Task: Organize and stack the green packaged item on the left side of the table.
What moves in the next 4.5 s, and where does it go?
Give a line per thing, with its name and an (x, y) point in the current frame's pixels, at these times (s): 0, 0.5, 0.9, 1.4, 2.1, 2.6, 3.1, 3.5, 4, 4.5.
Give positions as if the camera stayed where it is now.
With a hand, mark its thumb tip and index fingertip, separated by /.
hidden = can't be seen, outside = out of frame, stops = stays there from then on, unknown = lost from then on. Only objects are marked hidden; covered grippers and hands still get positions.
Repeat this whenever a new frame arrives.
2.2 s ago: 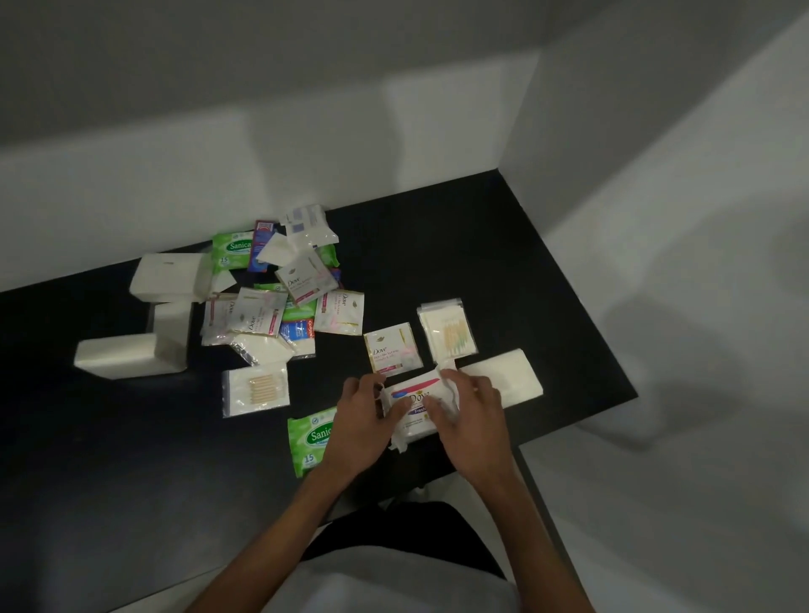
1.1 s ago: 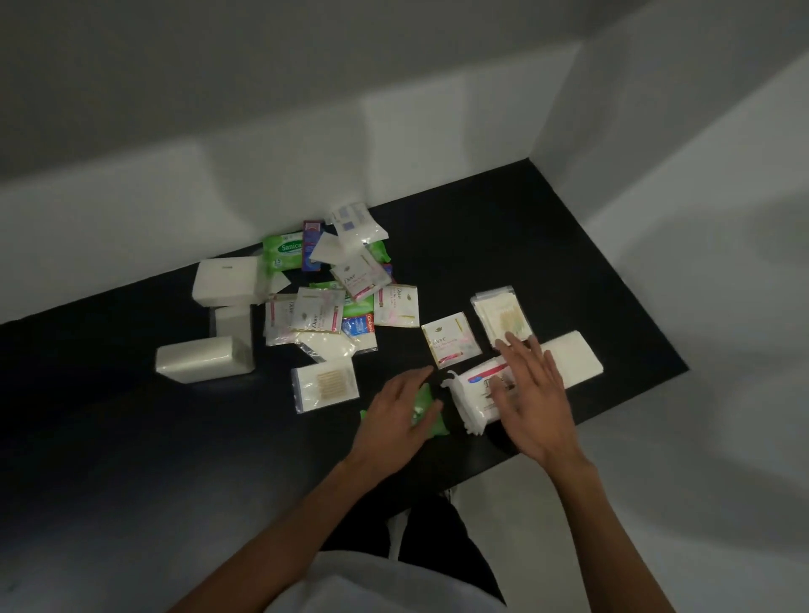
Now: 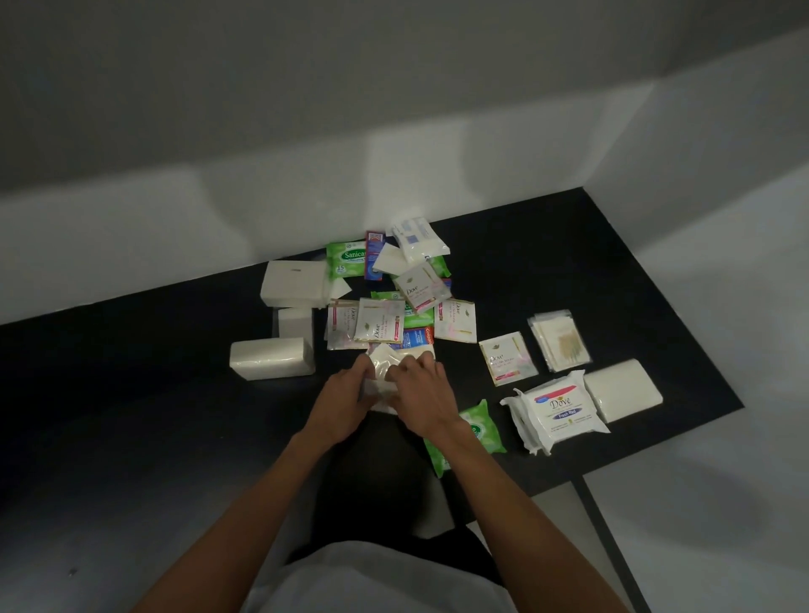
clear cotton swab packet: (382, 391) (459, 350) (532, 327) (552, 336) (543, 342) (546, 342) (558, 339) stops
white and pink Dove sachet: (455, 320) (455, 320) (455, 320) (455, 320) (455, 320) (455, 320) (455, 320) (454, 318) (458, 321) (501, 292)
left hand: (376, 399)/(373, 381) (456, 359)/(448, 349) (537, 333)/(527, 323) (557, 338)/(545, 324) (552, 343)/(544, 330) (535, 331)/(528, 315) (396, 325)/(388, 318) (393, 327)/(352, 320) (384, 339)/(344, 317) (372, 326)/(364, 322)
right hand: (393, 397)/(391, 376) (464, 356)/(471, 346) (569, 333)/(567, 323) (585, 338)/(591, 329) (577, 342)/(578, 327) (582, 327)/(583, 311) (485, 314)/(487, 305) (441, 324)/(483, 312) (453, 327)/(476, 315) (518, 287)/(519, 275)

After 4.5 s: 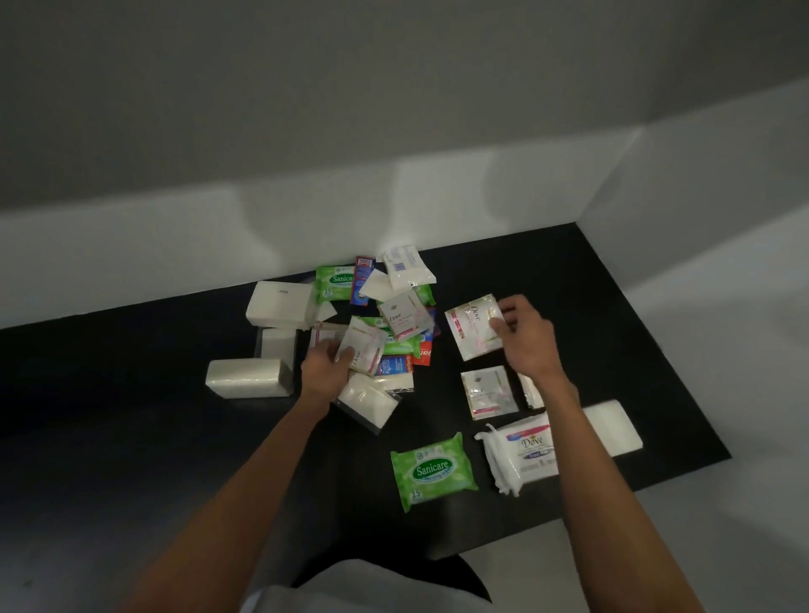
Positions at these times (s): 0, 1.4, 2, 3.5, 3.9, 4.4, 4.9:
white and pink Dove sachet: (477, 326) (497, 395) (503, 395) hidden hidden hidden hidden
white and pink Dove sachet: (363, 345) (449, 362) (464, 356) (491, 394) stops
left hand: (350, 352)/(344, 347) (439, 351)/(437, 348) (452, 345)/(450, 343) (484, 407)/(478, 374) (483, 405)/(478, 373) (404, 328)/(398, 324) (392, 314)/(391, 320)
right hand: (495, 321)/(497, 309) (489, 371)/(480, 364) (493, 333)/(487, 317) (500, 399)/(494, 373) (498, 393)/(491, 369) (452, 324)/(453, 311) (415, 317)/(429, 307)

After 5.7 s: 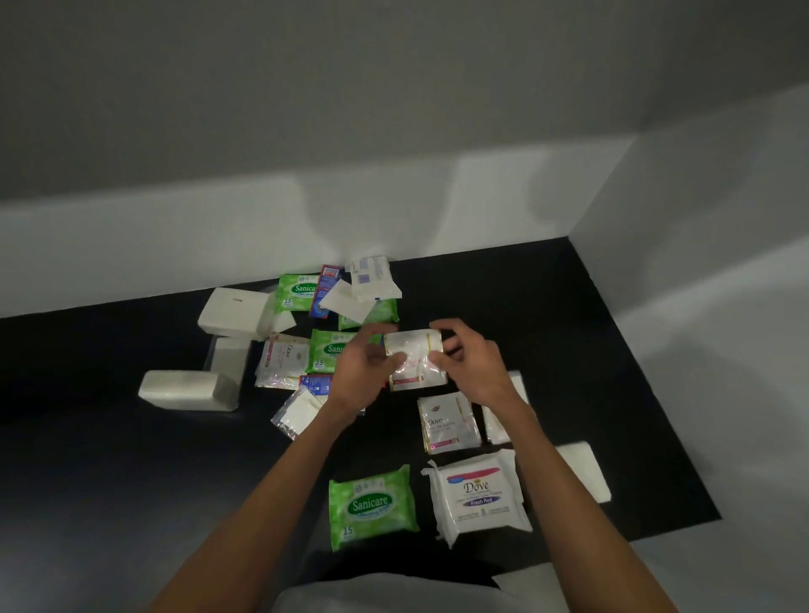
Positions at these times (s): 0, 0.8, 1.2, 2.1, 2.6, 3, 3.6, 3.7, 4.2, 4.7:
white and pink Dove sachet: (415, 359) (447, 415) (448, 415) (448, 423) stops
green Sanicare wipes pack: (339, 351) (339, 351) (339, 351) (339, 351) (344, 351) (338, 352) (331, 396) (329, 420) (342, 513) (354, 515)
left hand: (404, 356)/(393, 333) (435, 417)/(428, 395) (437, 422)/(432, 394) (415, 404)/(418, 387) (322, 356)/(313, 350) (327, 354)/(314, 349) (323, 396)/(306, 387) (324, 417)/(302, 399) (328, 502)/(319, 478) (338, 506)/(332, 474)
right hand: (433, 356)/(433, 325) (459, 411)/(454, 388) (455, 420)/(448, 393) (455, 417)/(441, 389) (379, 361)/(384, 351) (352, 358)/(370, 342) (360, 387)/(372, 367) (364, 406)/(376, 383) (380, 502)/(394, 466) (384, 514)/(392, 485)

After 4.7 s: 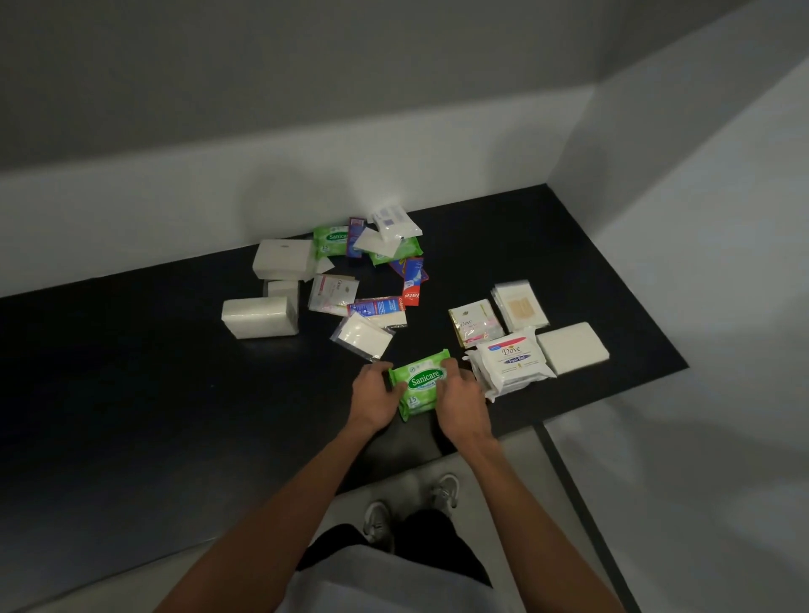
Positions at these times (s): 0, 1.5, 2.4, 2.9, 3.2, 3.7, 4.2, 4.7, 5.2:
green Sanicare wipes pack: (422, 380) (422, 393) (423, 399) (423, 399) (423, 399) (423, 399) (423, 399) hidden hidden
green Sanicare wipes pack: (398, 250) (398, 250) (397, 250) (398, 255) (402, 274) (411, 320) (418, 368) (419, 386) (422, 391)
left hand: (404, 386)/(392, 367) (396, 360)/(395, 346) (382, 264)/(381, 263) (387, 259)/(386, 259) (390, 286)/(387, 284) (390, 325)/(381, 317) (399, 379)/(386, 370) (403, 395)/(387, 386) (404, 395)/(401, 386)
right hand: (443, 382)/(444, 364) (435, 367)/(436, 352) (417, 249)/(425, 244) (412, 245)/(423, 244) (413, 262)/(428, 265) (429, 312)/(439, 298) (439, 362)/(443, 350) (438, 380)/(443, 368) (445, 386)/(447, 382)

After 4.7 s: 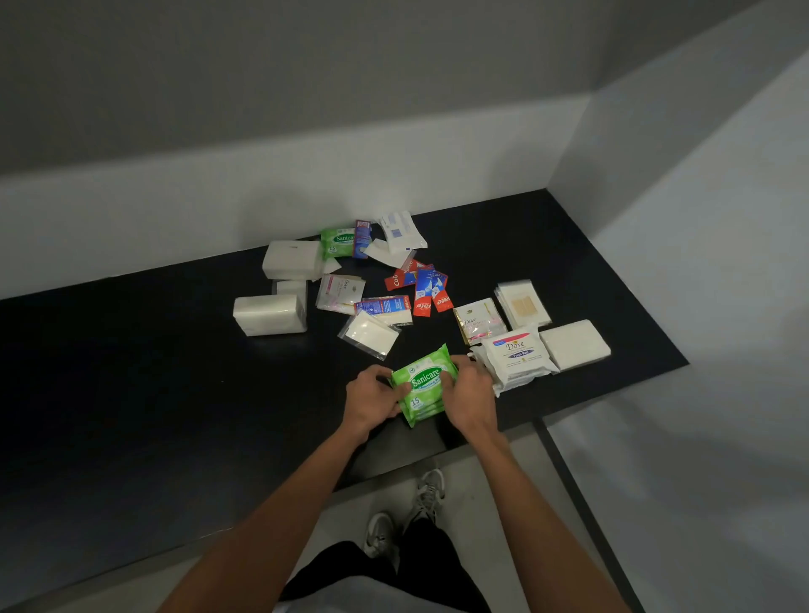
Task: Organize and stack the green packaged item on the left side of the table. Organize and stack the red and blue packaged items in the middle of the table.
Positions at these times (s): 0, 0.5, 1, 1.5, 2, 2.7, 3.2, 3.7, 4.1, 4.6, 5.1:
red and blue Colgate sachet: (423, 292) (423, 292) (423, 292) (423, 292) (426, 291) (415, 274) (404, 278) (362, 310) (354, 343) (424, 312) (435, 318)
left hand: (410, 388)/(395, 380) (411, 389)/(408, 381) (396, 374)/(386, 354) (373, 300)/(375, 298) (397, 306)/(399, 292) (411, 270)/(412, 264) (401, 281)/(398, 270) (361, 316)/(356, 308) (349, 346)/(349, 338) (421, 320)/(410, 309) (428, 312)/(428, 307)
right hand: (444, 374)/(449, 363) (451, 379)/(453, 377) (434, 370)/(438, 354) (423, 315)/(428, 302) (420, 301)/(448, 273) (418, 272)/(417, 248) (408, 270)/(412, 258) (370, 310)/(371, 299) (363, 341)/(364, 338) (429, 311)/(435, 306) (436, 306)/(435, 307)

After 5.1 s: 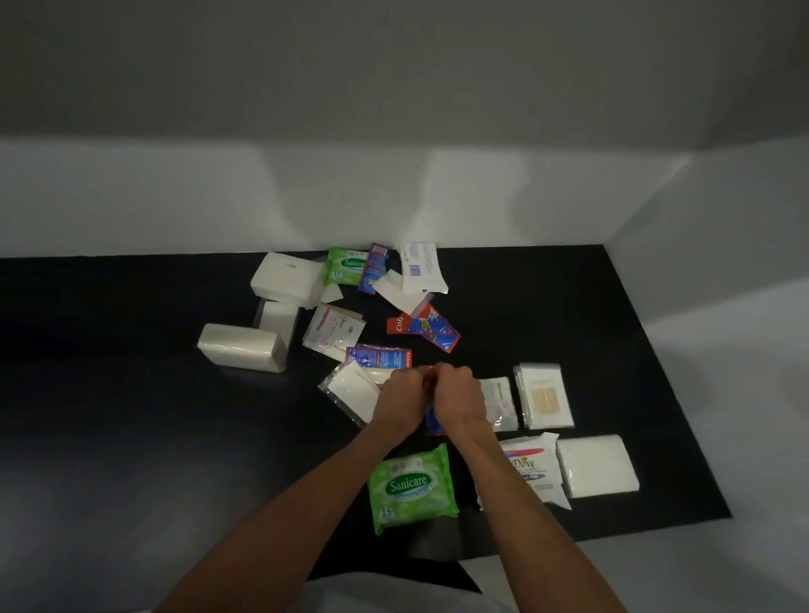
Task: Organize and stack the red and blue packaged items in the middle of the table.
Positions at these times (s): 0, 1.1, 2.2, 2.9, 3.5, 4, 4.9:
red and blue Colgate sachet: (379, 358) (384, 360) (441, 369) (439, 386) stops
clear packet with white backing: (353, 392) (353, 392) (353, 392) (353, 392) (353, 392) (320, 390) (356, 363)
clear packet with white backing: (380, 375) (380, 375) (380, 375) (380, 375) (380, 375) (352, 370) (392, 322)
left hand: (428, 384)/(431, 375) (370, 382)/(371, 346) (423, 360)/(420, 358) (433, 396)/(430, 367) (381, 379)/(382, 357) (320, 405)/(301, 373) (341, 364)/(342, 350)
right hand: (439, 380)/(439, 377) (398, 371)/(394, 350) (442, 366)/(452, 351) (437, 383)/(441, 369) (408, 365)/(410, 353) (361, 384)/(375, 349) (412, 329)/(419, 313)

